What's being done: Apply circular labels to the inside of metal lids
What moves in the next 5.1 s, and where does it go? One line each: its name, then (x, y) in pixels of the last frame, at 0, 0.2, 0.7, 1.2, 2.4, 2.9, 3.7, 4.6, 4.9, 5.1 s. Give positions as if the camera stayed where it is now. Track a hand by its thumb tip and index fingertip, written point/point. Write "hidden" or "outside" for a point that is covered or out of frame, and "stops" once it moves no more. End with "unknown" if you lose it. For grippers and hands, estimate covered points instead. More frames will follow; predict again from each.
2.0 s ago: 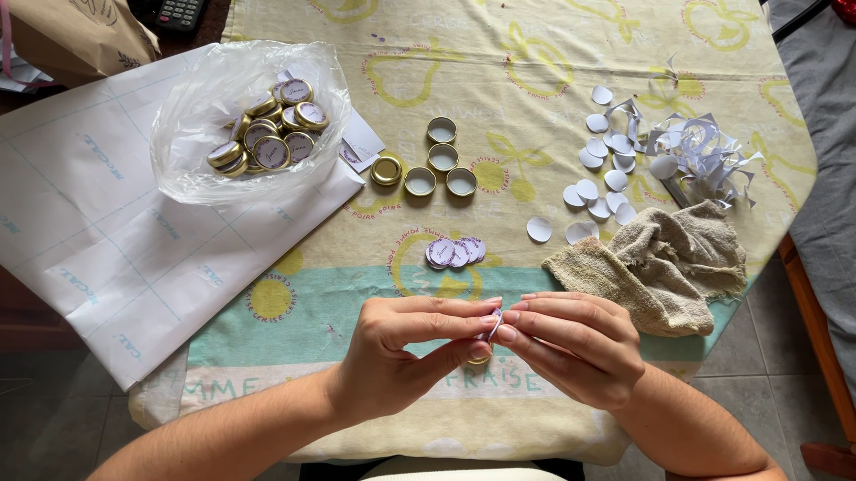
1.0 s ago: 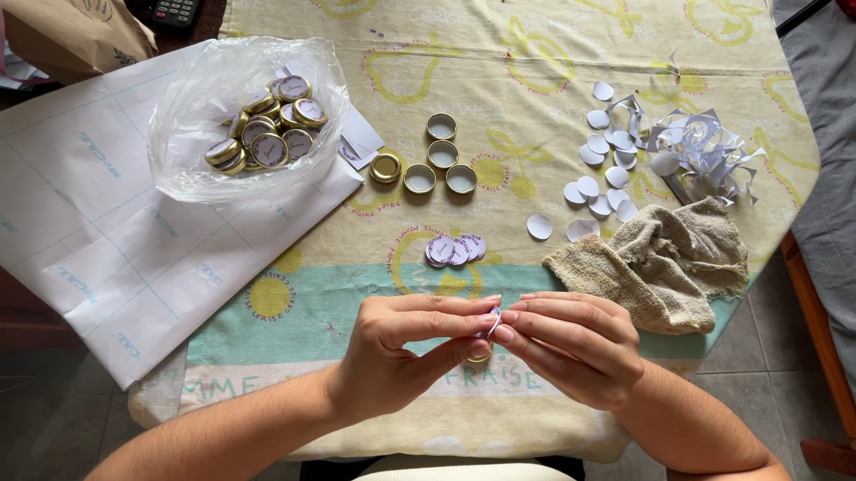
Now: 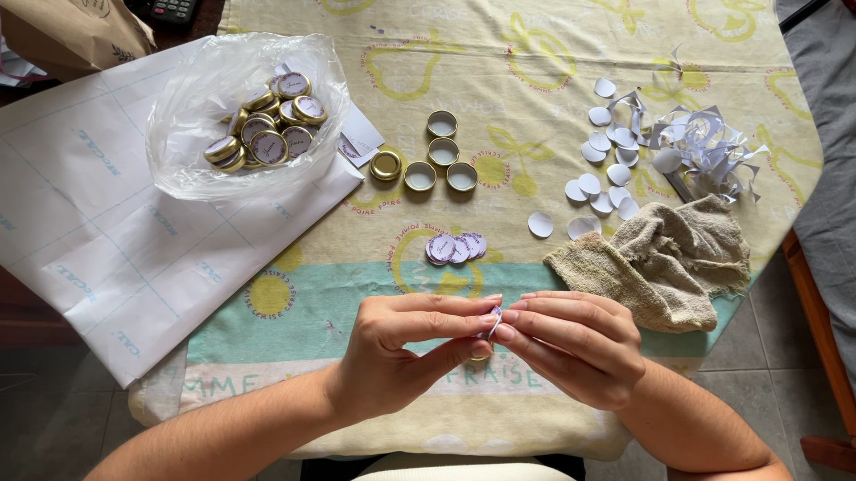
round purple printed label: (495, 321) (494, 321) (494, 322) (495, 322) (495, 323) (497, 325) (483, 305) (530, 184) (542, 209) (544, 218)
left hand: (485, 348)/(492, 325) (485, 349)/(493, 326) (485, 346)/(491, 329) (485, 349)/(492, 326) (485, 350)/(493, 330) (484, 345)/(499, 330) (469, 316)/(486, 300) (522, 210)/(530, 194) (535, 240)/(548, 223) (536, 248)/(544, 231)
right hand: (509, 340)/(496, 332) (513, 343)/(499, 332) (510, 346)/(496, 335) (508, 346)/(497, 335) (512, 348)/(498, 333) (507, 338)/(507, 323) (493, 309)/(507, 275) (534, 218)/(545, 201) (541, 241)/(559, 226) (548, 248)/(562, 234)

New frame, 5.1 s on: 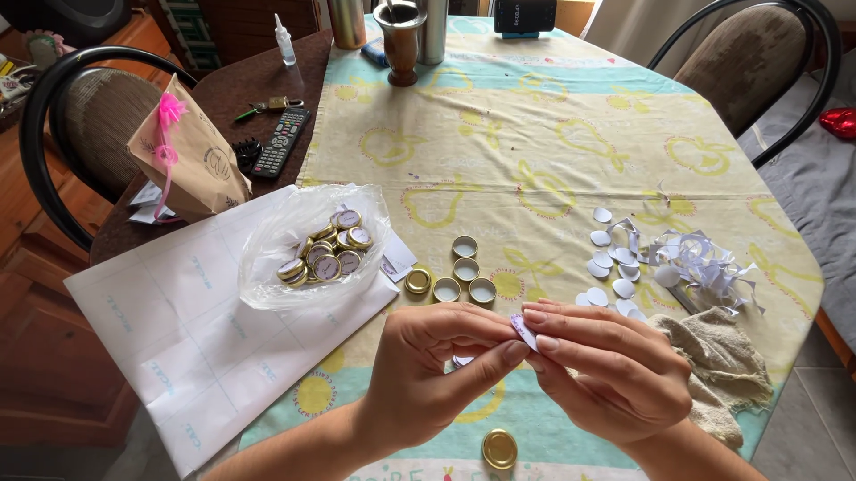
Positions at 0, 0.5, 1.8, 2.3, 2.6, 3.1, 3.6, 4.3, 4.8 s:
left hand: (519, 355)/(525, 342) (521, 353)/(524, 343) (519, 352)/(498, 314) (527, 353)/(531, 340) stops

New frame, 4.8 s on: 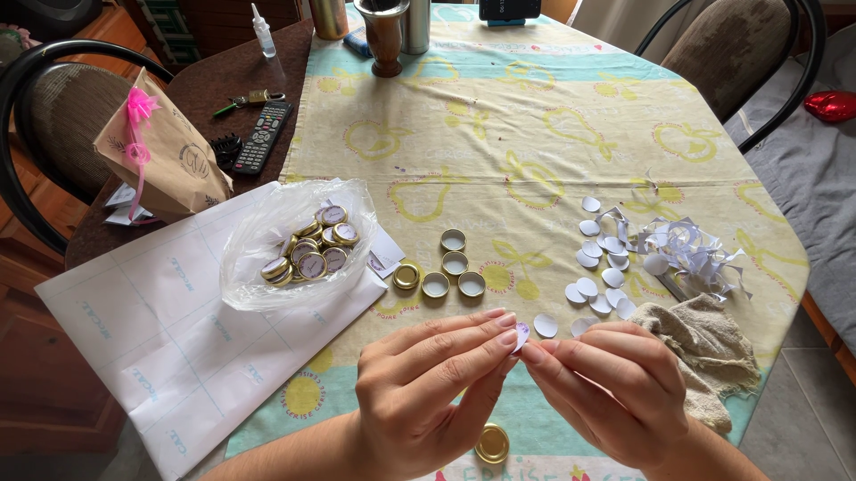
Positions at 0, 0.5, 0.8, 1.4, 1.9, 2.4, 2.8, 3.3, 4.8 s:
round purple printed label: (520, 335) (520, 336) (520, 335) (519, 334) (519, 336) (520, 336) (520, 337) (519, 337) (485, 300)
left hand: (507, 349)/(517, 337) (506, 352)/(519, 337) (505, 349)/(519, 337) (504, 357)/(520, 338) (503, 360)/(521, 338) (503, 358)/(521, 340) (501, 360)/(519, 338) (502, 357)/(520, 339) (470, 284)/(469, 295)
right hand: (531, 353)/(533, 346) (532, 353)/(535, 346) (531, 353)/(533, 346) (532, 354)/(533, 348) (526, 354)/(534, 346) (529, 355)/(537, 348) (530, 355)/(535, 347) (530, 353)/(535, 346) (563, 327)/(579, 319)

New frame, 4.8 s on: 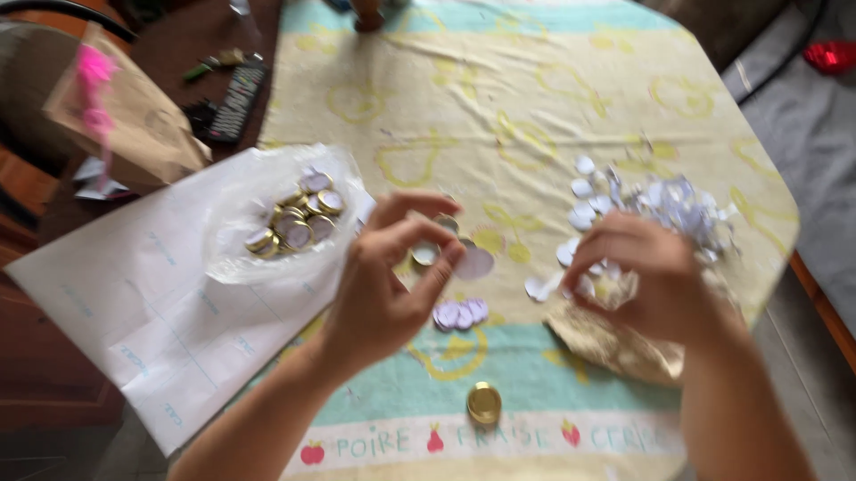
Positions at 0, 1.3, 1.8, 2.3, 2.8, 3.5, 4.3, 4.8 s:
round purple printed label: (473, 262) (514, 355) (488, 386) stops
left hand: (457, 246)/(457, 257) (480, 421)/(490, 369) (488, 410)/(472, 378) (487, 400)/(470, 394) (486, 400)/(473, 396) (487, 400)/(472, 396) (485, 404)/(472, 388) (482, 408)/(473, 381)
right hand: (554, 287)/(569, 278) (528, 354)/(529, 356) (498, 386)/(502, 385) (496, 387)/(503, 387) (498, 390)/(506, 388) (500, 390)/(506, 388) (520, 404)/(502, 398) (516, 402)/(493, 395)

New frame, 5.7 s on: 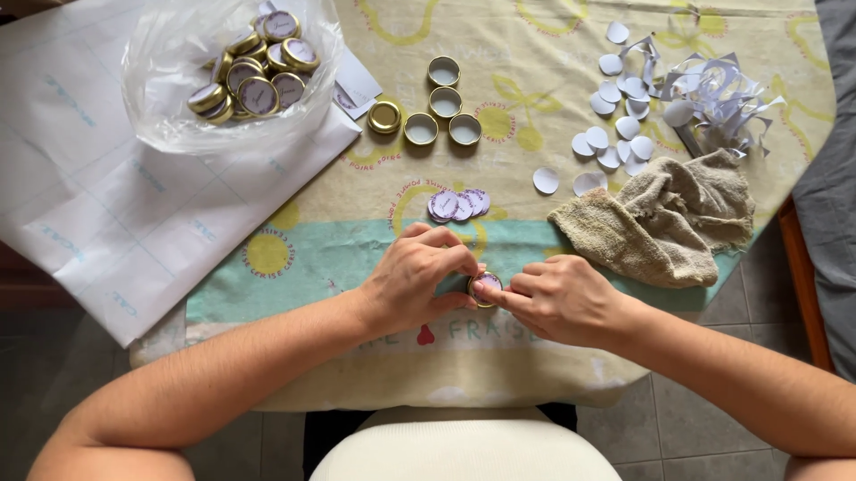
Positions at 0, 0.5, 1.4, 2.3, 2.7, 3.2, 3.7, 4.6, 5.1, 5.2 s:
left hand: (475, 305)/(470, 274) (474, 306)/(469, 274) (480, 321)/(492, 248) (483, 324)/(484, 248) (484, 323)/(483, 249) (475, 317)/(483, 250) (470, 316)/(484, 249) (479, 321)/(480, 255) (481, 321)/(479, 251) (484, 321)/(484, 248)
right hand: (507, 302)/(485, 295) (530, 303)/(492, 296) (514, 317)/(498, 294) (515, 291)/(494, 277) (499, 305)/(490, 289) (481, 319)/(479, 307) (482, 326)/(472, 309) (491, 312)/(480, 292) (526, 314)/(509, 310) (514, 349)/(499, 314)

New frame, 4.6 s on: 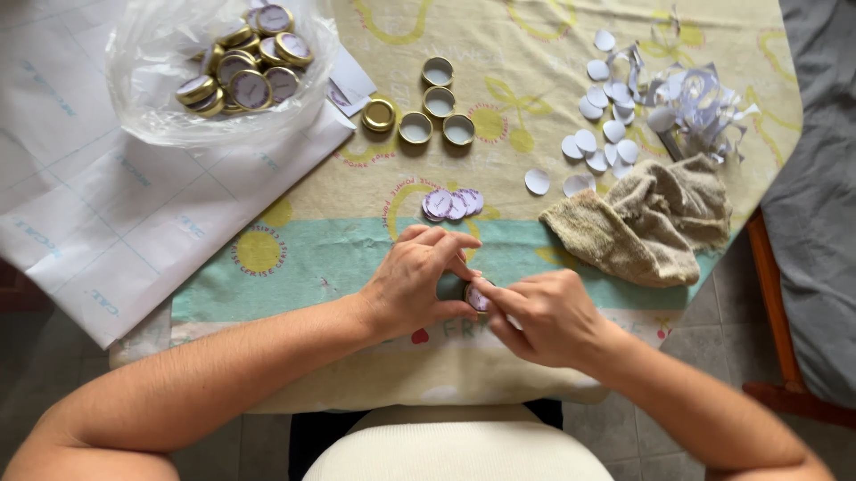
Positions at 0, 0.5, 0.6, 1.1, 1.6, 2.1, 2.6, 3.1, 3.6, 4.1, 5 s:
gold metal lid: (479, 298) (478, 292) (478, 291) (475, 296) (471, 280) (474, 277) (470, 276) (477, 275) (468, 250) (475, 247) (484, 262)
round purple printed label: (479, 298) (478, 292) (478, 291) (475, 296) (471, 280) (472, 278) (469, 277) (477, 275) (468, 252) (475, 248) (486, 262)
left hand: (475, 318)/(478, 252) (476, 318)/(476, 248) (480, 318)/(482, 245) (452, 299)/(488, 251) (455, 296)/(481, 228) (465, 298)/(476, 222) (465, 297)/(472, 223) (467, 292)/(474, 218) (478, 241)/(477, 229) (476, 252)/(479, 230) (487, 287)/(496, 240)
right hand: (490, 309)/(478, 289) (523, 311)/(505, 307) (511, 346)/(495, 311) (513, 344)/(497, 311) (506, 312)/(504, 268) (484, 299)/(473, 274) (477, 292)/(476, 279) (506, 258)/(491, 246) (482, 251)/(468, 246) (488, 246)/(474, 245) (482, 273)/(482, 257)

